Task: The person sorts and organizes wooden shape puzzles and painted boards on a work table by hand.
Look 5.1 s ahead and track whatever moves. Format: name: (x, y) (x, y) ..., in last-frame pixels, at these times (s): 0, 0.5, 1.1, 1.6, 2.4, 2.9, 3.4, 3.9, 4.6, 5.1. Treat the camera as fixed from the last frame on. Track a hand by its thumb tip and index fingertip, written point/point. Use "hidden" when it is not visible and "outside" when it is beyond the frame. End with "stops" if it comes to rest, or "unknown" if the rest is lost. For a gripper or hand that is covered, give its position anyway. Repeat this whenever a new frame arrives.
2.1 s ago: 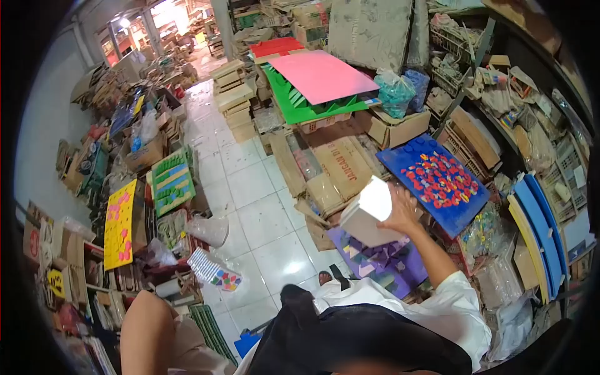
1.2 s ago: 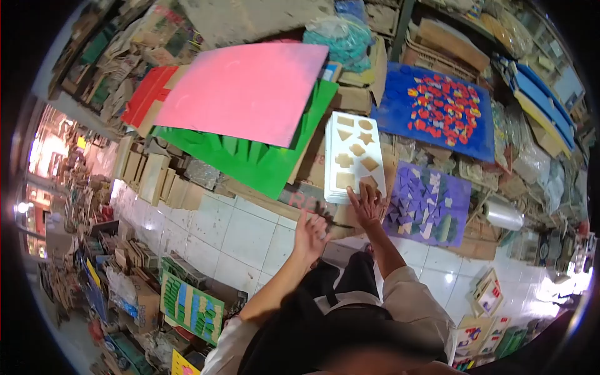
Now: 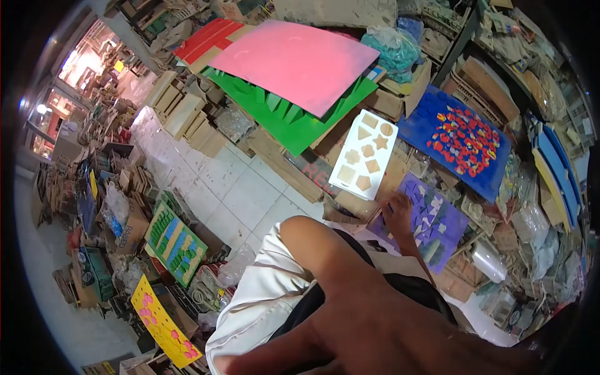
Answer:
green painted board: (286, 112) (286, 112) (286, 112) (286, 112) (286, 112) (286, 112) (264, 110) (269, 107) (269, 108) (265, 104)
left hand: (424, 301)/outside (444, 314)/(487, 358) unknown
right hand: (383, 204)/(388, 202) (408, 218)/(412, 217) (269, 328)/(276, 305) (120, 215)/(138, 212) (326, 115)/(335, 113) (307, 101)/(312, 97) (306, 116)/(313, 109) (316, 109)/(321, 104) (330, 135)/(333, 135) (303, 142)/(317, 130)

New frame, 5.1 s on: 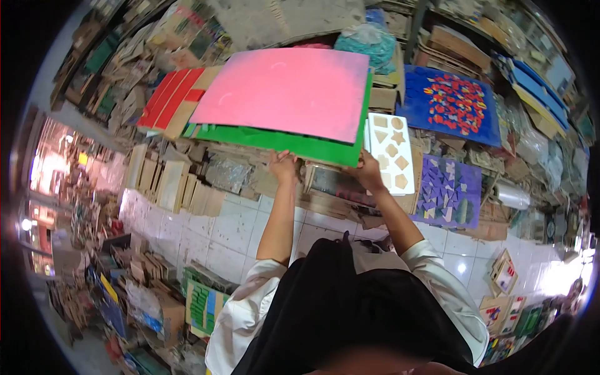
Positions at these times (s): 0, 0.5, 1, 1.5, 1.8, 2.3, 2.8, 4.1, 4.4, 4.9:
white shape puzzle board: hidden hidden hidden (385, 141) (388, 152) (419, 140) (411, 84) (251, 76) (236, 77) (238, 77)
left hand: (291, 154)/(274, 145) (244, 151)/(229, 149) (228, 132)/(211, 137) (228, 140)/(210, 136) (236, 148)/(217, 141) (281, 91)/(253, 78) (335, 39)/(358, 36) (225, 73)/(228, 79) (213, 74)/(214, 80) (217, 82)/(215, 84)
right hand: (345, 168)/(352, 151) (345, 171)/(354, 149) (343, 166)/(357, 148) (363, 166)/(380, 152) (404, 161)/(415, 163) (434, 151)/(442, 151) (453, 118)/(451, 101) (394, 121)/(397, 110) (405, 149)/(412, 146) (409, 177)/(418, 178)

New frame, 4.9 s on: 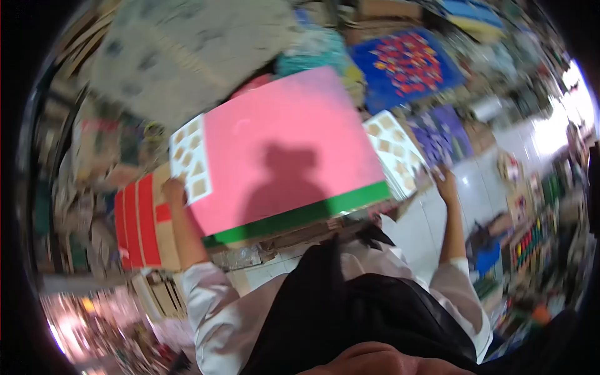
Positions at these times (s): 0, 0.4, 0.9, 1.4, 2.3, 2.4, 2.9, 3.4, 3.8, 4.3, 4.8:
white shape puzzle board: (397, 153) (391, 153) (464, 86) (316, 104) (228, 142) stops
white shape puzzle board: hidden hidden (397, 150) (397, 150) (397, 150) (397, 150) (391, 155) (393, 152) (417, 130) (403, 99) (296, 121)
left hand: (177, 182)/(176, 185) (189, 161)/(172, 155) (361, 93)/(346, 82) (268, 121)/(233, 115) (217, 182)/(208, 170) (217, 182)/(208, 169) (239, 175)/(219, 162) (369, 135)/(354, 110) (388, 120)/(371, 99) (310, 106)/(337, 84) (284, 152)/(285, 146)
right hand: (433, 170)/(438, 165) (413, 153)/(415, 151) (470, 126)/(473, 124) (346, 110)/(346, 97) (248, 142)/(253, 135) (248, 139)/(254, 128) (407, 146)/(410, 144) (414, 148)/(414, 143) (441, 143)/(443, 140) (465, 120)/(460, 103) (321, 134)/(302, 92)

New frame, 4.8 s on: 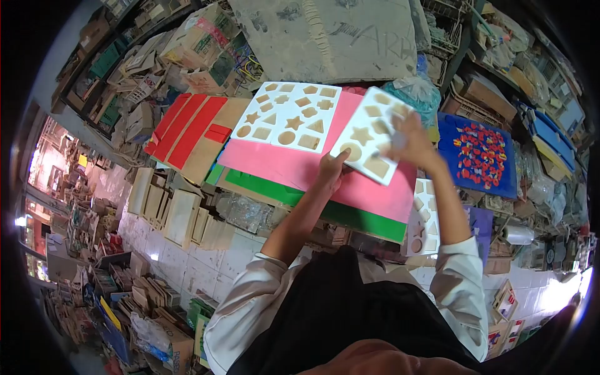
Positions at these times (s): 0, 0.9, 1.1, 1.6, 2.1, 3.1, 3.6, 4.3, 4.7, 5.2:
white shape puzzle board: (373, 135) (357, 124) stops
white shape puzzle board: (425, 217) (425, 217) (425, 217) (425, 217) (422, 217) (416, 146) (406, 140) stops
white shape puzzle board: hidden hidden hidden hidden hidden (413, 219) (413, 219) (413, 219) (418, 218) (456, 210)
left hand: (351, 150)/(352, 147) (325, 143)/(316, 127) (327, 145)/(316, 128) (332, 159)/(318, 125) (331, 161)/(318, 126) (377, 169)/(368, 135) (376, 174)/(373, 142) (378, 173)/(375, 142) (377, 172)/(376, 142) (399, 166)/(390, 130)
right hand: (386, 154)/(392, 115) (365, 166)/(358, 154) (364, 166)/(357, 155) (431, 174)/(430, 173) (435, 222)/(439, 222) (432, 150)/(435, 143) (422, 146)/(425, 140) (433, 201)/(439, 198) (433, 221)/(437, 222) (467, 226)/(472, 222)

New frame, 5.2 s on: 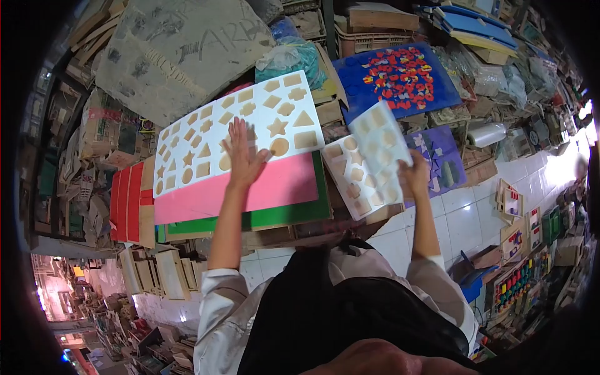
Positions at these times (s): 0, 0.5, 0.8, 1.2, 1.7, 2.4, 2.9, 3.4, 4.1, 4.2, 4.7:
white shape puzzle board: (382, 153) (421, 125) (411, 128) (336, 106) (190, 208) (185, 215) (181, 210) stops
white shape puzzle board: (352, 177) (352, 177) (352, 177) (352, 177) (352, 177) (352, 177) (352, 177) (360, 166) (272, 174) (250, 179) (249, 204)
left hand: (276, 151)/(250, 122) (446, 162)/(427, 101) (413, 153)/(408, 88) (335, 182)/(321, 124) (164, 224)/(167, 216) (164, 232)/(161, 231) (156, 243)/(162, 234) (170, 238)/(164, 239) (266, 165)/(260, 144) (260, 159)/(256, 145) (264, 173)/(267, 163)
right hand: (401, 164)/(406, 157) (428, 167)/(438, 163) (429, 167)/(437, 161) (356, 140)/(365, 128) (214, 202)/(213, 189) (210, 227)/(201, 206) (375, 161)/(382, 159) (386, 168)/(392, 167) (357, 198)/(372, 194) (346, 201)/(358, 185) (321, 190)/(317, 173)

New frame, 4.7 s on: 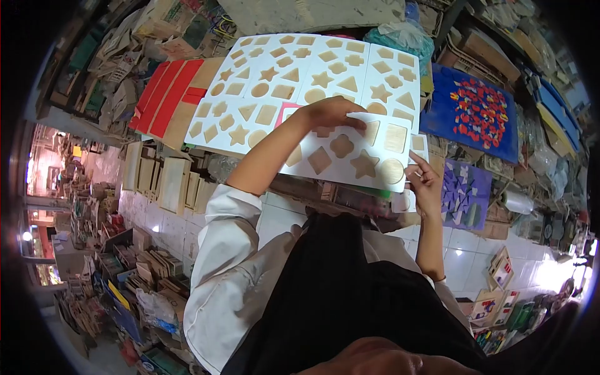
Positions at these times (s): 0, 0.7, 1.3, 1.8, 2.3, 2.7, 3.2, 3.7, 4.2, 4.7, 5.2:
white shape puzzle board: (345, 150) (331, 144) (340, 146) stops
white shape puzzle board: (417, 172) (417, 172) (408, 173) (456, 172) (479, 178) (485, 173) (466, 122) stops
white shape puzzle board: hidden hidden hidden (405, 177) (405, 177) (405, 177) (405, 177) (405, 177) (413, 166) (452, 156) (498, 131)
left hand: (364, 128)/(366, 120) (286, 173)/(293, 138) (303, 179)/(304, 135) (390, 197)/(371, 148) (462, 169)/(455, 140) (443, 197)/(438, 180) (428, 194)/(421, 186) (401, 189)/(385, 184) (408, 178)/(397, 178) (419, 142)/(431, 144) (409, 168)/(399, 176)
right hand: (408, 172)/(410, 155) (387, 171)/(394, 155) (422, 180)/(427, 178) (464, 191)/(468, 190) (478, 232)/(483, 226) (495, 190)/(496, 186) (479, 129)/(480, 126) (449, 147)/(452, 142) (428, 177)/(431, 171) (485, 181)/(484, 173) (507, 140)/(509, 135)

